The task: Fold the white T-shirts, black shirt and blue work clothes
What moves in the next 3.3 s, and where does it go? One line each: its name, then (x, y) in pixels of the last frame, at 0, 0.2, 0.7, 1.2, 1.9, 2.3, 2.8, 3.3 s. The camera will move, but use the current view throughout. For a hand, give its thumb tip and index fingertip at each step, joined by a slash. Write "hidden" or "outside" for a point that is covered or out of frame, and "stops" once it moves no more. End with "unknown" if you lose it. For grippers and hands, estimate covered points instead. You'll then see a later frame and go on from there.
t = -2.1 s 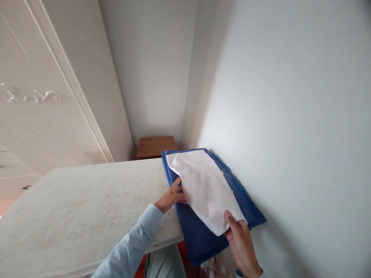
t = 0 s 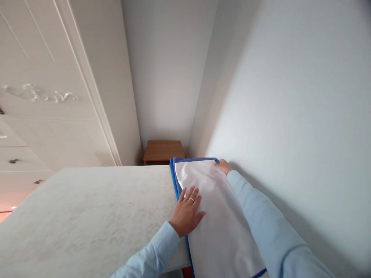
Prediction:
white T-shirt: (216, 216) (213, 207) (207, 205) (196, 204) (204, 222) stops
left hand: (204, 213)/(204, 200) (199, 219)/(200, 204) (198, 224)/(195, 201) (199, 224)/(196, 203) (198, 220)/(193, 199) (219, 253)/(211, 222) (222, 271)/(216, 228) (207, 237)/(212, 231)
right hand: (212, 165)/(216, 166) (209, 164)/(212, 165) (200, 162)/(200, 156) (181, 164)/(179, 164) (175, 179)/(173, 171) (206, 178)/(209, 169) (208, 178)/(211, 171) (215, 211)/(211, 205)

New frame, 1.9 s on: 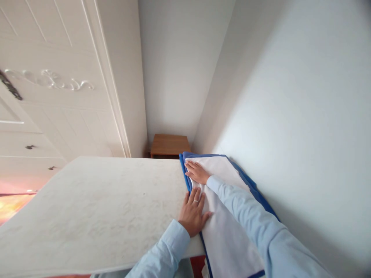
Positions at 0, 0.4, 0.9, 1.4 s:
left hand: (210, 213)/(205, 194) (233, 246)/(224, 216) (235, 262)/(230, 223) (222, 231)/(225, 225)
right hand: (185, 173)/(184, 165) (216, 174)/(219, 166) (218, 174)/(220, 168) (229, 206)/(223, 200)

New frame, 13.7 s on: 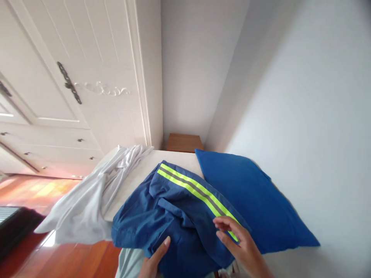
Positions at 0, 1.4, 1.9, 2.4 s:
blue work jacket with reflective stripes: (177, 216) hidden (115, 153) (116, 192)

